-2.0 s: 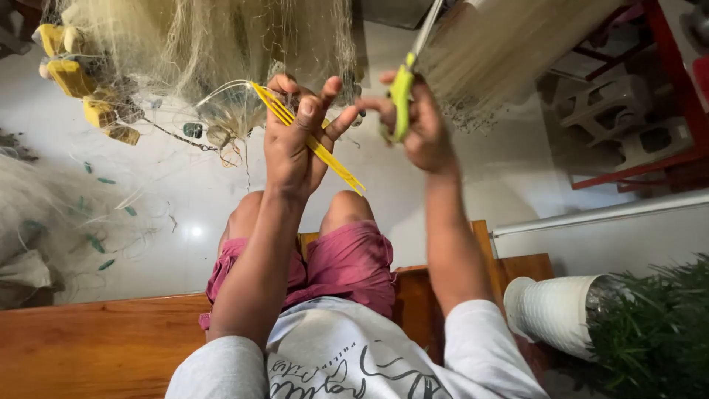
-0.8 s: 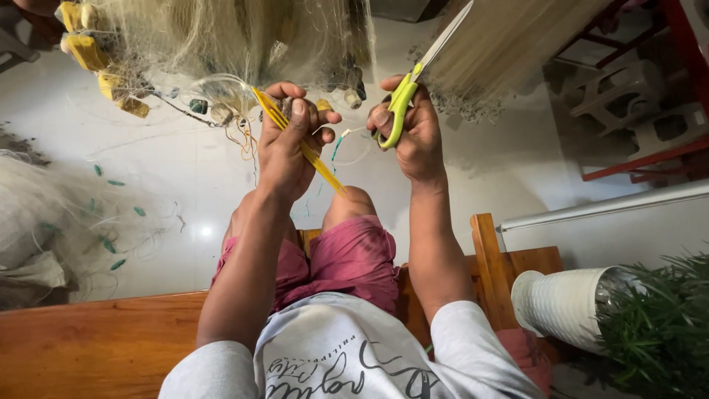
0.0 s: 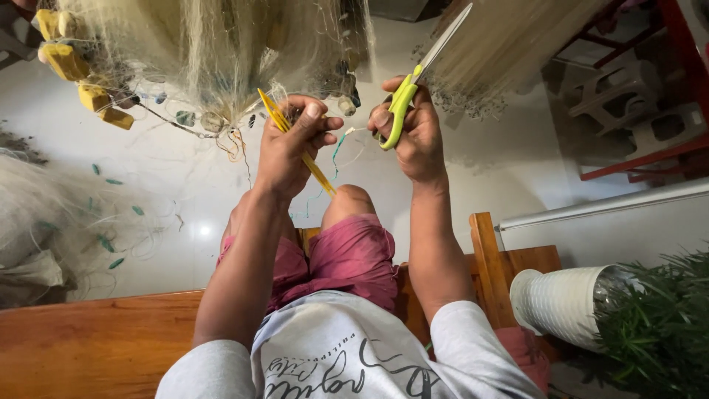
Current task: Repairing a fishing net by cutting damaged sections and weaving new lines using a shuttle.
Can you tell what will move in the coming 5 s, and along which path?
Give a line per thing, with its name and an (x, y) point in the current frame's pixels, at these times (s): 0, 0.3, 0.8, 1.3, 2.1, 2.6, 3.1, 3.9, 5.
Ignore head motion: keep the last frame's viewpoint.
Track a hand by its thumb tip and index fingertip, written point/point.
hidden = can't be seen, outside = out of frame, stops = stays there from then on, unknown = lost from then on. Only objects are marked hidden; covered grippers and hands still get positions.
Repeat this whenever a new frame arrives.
green-handled scissors: (414, 78) (415, 79) (435, 115) (340, 187) (338, 186) (348, 185) (352, 181) (347, 169) (429, 102)
yellow netting shuttle: (296, 141) (297, 147) (293, 152) (284, 150) (283, 154) (280, 155) (279, 155) (271, 154) (309, 153)
net strand with teal twine: (348, 132) (344, 132) (312, 138) (302, 133) (300, 135) (313, 134) (311, 136) (313, 135) (357, 94)
left hand: (317, 108)/(317, 112) (298, 108)/(308, 114) (279, 118)/(292, 124) (278, 121)/(289, 128) (279, 124)/(289, 134) (266, 122)/(280, 130) (265, 119)/(279, 130) (258, 120)/(279, 128) (319, 114)/(318, 96)
right hand: (378, 116)/(386, 91) (375, 112)/(387, 86) (407, 147)/(414, 110) (347, 218)/(333, 204) (342, 216)/(328, 199) (351, 219)/(339, 200) (361, 207)/(347, 193) (362, 204)/(339, 183) (394, 107)/(406, 95)

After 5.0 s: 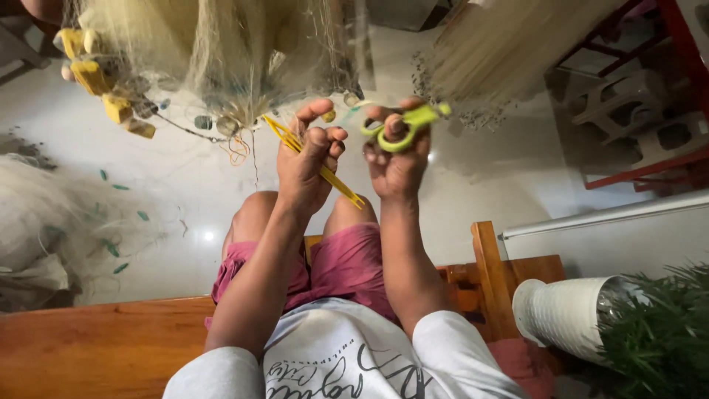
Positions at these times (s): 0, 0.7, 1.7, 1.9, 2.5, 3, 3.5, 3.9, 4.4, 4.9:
green-handled scissors: (430, 113) (481, 139) (539, 146) (530, 146) (540, 141) (545, 139) (539, 140) (512, 142) (490, 142) (484, 142)
yellow netting shuttle: (312, 162) (346, 139) (356, 158) (350, 171) (331, 193) (347, 199) (335, 205) (310, 208) (297, 208) (295, 209)
net strand with teal twine: (359, 105) (424, 126) (502, 115) (492, 113) (495, 108) (496, 102) (487, 105) (468, 114) (444, 116) (438, 120)
left hand: (322, 124)/(322, 106) (348, 101)/(348, 95) (356, 125)/(368, 124) (352, 137)/(364, 137) (354, 184)/(357, 178) (374, 201)/(379, 194) (359, 213)/(368, 204) (317, 182)/(331, 178) (299, 187)/(304, 183) (299, 187)/(302, 182)
right hand: (395, 118)/(407, 106) (439, 121)/(457, 125) (506, 123)/(520, 128) (498, 122)/(510, 126) (512, 118)/(523, 121) (518, 118)/(526, 123) (508, 121)/(517, 124) (477, 128)/(492, 130) (451, 131)/(469, 130) (440, 133)/(460, 131)

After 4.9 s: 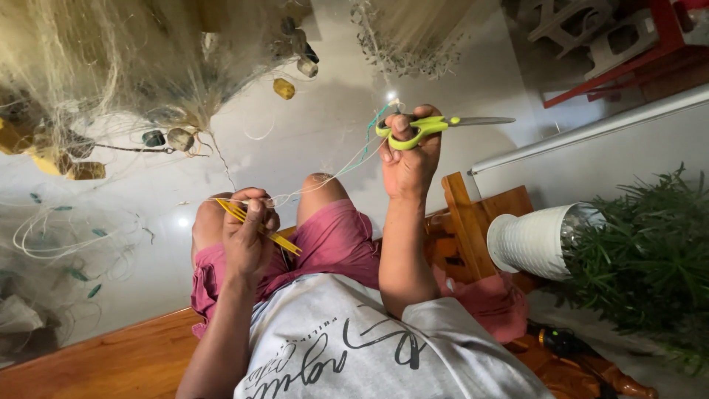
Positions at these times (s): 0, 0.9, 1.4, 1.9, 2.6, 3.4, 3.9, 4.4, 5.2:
green-handled scissors: (446, 122) (426, 138) (425, 137) (419, 137) (419, 137) (402, 147) (396, 148) (403, 154) (377, 172)
yellow netting shuttle: (258, 226) (298, 143) (282, 171) (286, 150) (286, 178) (267, 184) (273, 183) (265, 205) (266, 208)
net strand with teal twine: (393, 103) (371, 121) (368, 116) (357, 117) (363, 119) (343, 130) (335, 132) (356, 140) (297, 168)
left hand: (257, 202)/(259, 194) (319, 128)/(326, 100) (283, 137)/(292, 145) (322, 128)/(323, 123) (274, 140)/(287, 149) (274, 149)/(262, 167) (312, 156)/(268, 164) (290, 174)/(256, 193) (287, 184)/(255, 195)
right hand: (398, 119)/(419, 112) (366, 139)/(394, 129) (370, 137)/(396, 128) (360, 139)/(387, 129) (364, 137)/(389, 129) (344, 152)/(370, 139) (335, 154)/(362, 140) (345, 144)/(375, 139) (319, 176)/(348, 169)

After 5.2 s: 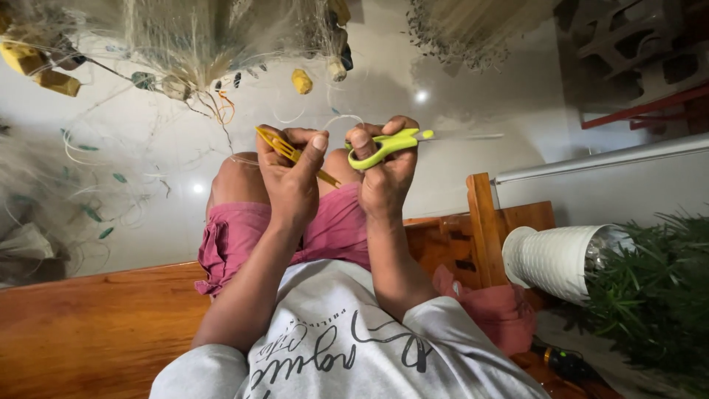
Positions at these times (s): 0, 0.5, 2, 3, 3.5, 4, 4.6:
green-handled scissors: (420, 136) (428, 131) (406, 129) (432, 92) (454, 91) (454, 114) (448, 124)
yellow netting shuttle: (297, 156) (295, 150) (278, 142) (266, 123) (304, 155) (259, 128) (313, 192)
net strand with teal twine: (336, 119) (339, 109) (313, 106) (357, 105) (386, 96) (392, 113) (383, 117)
left hand: (322, 135)/(288, 140) (334, 139)/(289, 131) (330, 130)/(267, 118) (304, 101)/(260, 101) (341, 146)/(306, 142) (264, 105)/(252, 71) (340, 214)/(337, 203)
right hand: (358, 131)/(389, 129) (366, 129)/(398, 127) (341, 138)/(371, 131) (363, 109)/(395, 96) (390, 100)/(419, 93) (395, 121)/(423, 116) (378, 129)/(413, 123)

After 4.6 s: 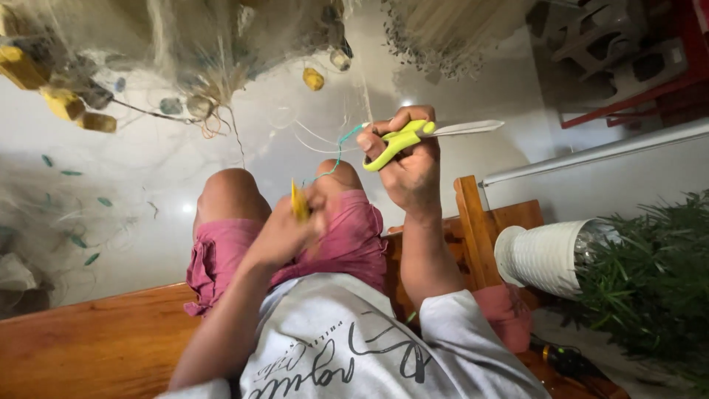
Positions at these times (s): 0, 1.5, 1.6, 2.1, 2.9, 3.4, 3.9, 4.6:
green-handled scissors: (425, 130) (426, 146) (425, 158) (360, 126) (376, 76) (367, 103) (339, 114) (350, 104)
yellow netting shuttle: (299, 204) (302, 175) (307, 178) (285, 145) (275, 137) (259, 137) (255, 134) (235, 141)
net strand with teal twine: (363, 126) (321, 120) (317, 120) (331, 135) (316, 100) (310, 107) (309, 114) (283, 109)
left hand: (327, 224)/(325, 213) (296, 149)/(309, 139) (342, 164)/(308, 134) (325, 134)/(302, 128) (314, 122)/(302, 94) (309, 115)/(283, 106) (304, 120)/(289, 118) (286, 136)/(279, 107)
right hand: (359, 138)/(392, 130) (363, 128)/(396, 129) (356, 141)/(390, 139) (352, 125)/(341, 106) (318, 82)/(351, 56) (317, 102)/(346, 82) (310, 102)/(329, 90) (285, 94)/(316, 76)

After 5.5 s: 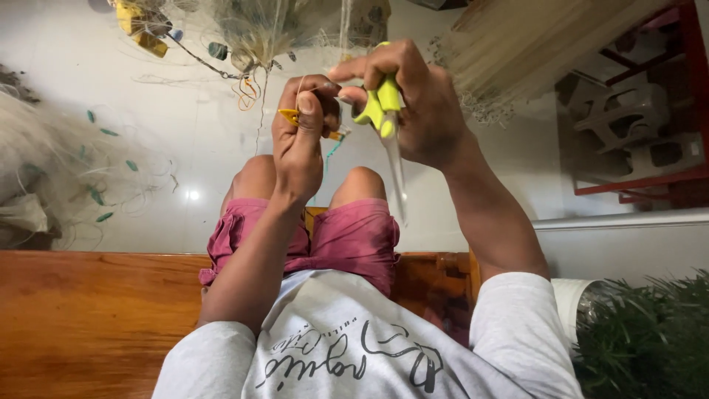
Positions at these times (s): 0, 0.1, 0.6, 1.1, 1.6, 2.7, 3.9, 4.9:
green-handled scissors: (387, 122) (392, 115) (401, 100) (429, 119) (430, 86) (505, 113) (492, 112) (516, 136)
yellow netting shuttle: (308, 123) (305, 123) (313, 126) (315, 125) (329, 131) (374, 127) (330, 121) (355, 136)
net strand with teal twine: (345, 132) (336, 129) (351, 132) (344, 117) (340, 125) (390, 153) (410, 82) (447, 99)
left hand: (307, 99)/(330, 95) (305, 100)/(329, 98) (324, 105)/(349, 92) (324, 93)/(337, 99) (322, 96)/(328, 102) (396, 94)/(389, 98) (363, 104)/(371, 102) (395, 116)/(393, 110)
right hand: (342, 94)/(375, 79) (338, 88)/(377, 74) (369, 60)/(399, 61) (393, 116)/(417, 73) (365, 98)/(394, 85) (461, 68)/(490, 83) (419, 105)/(450, 108) (455, 119)/(480, 121)

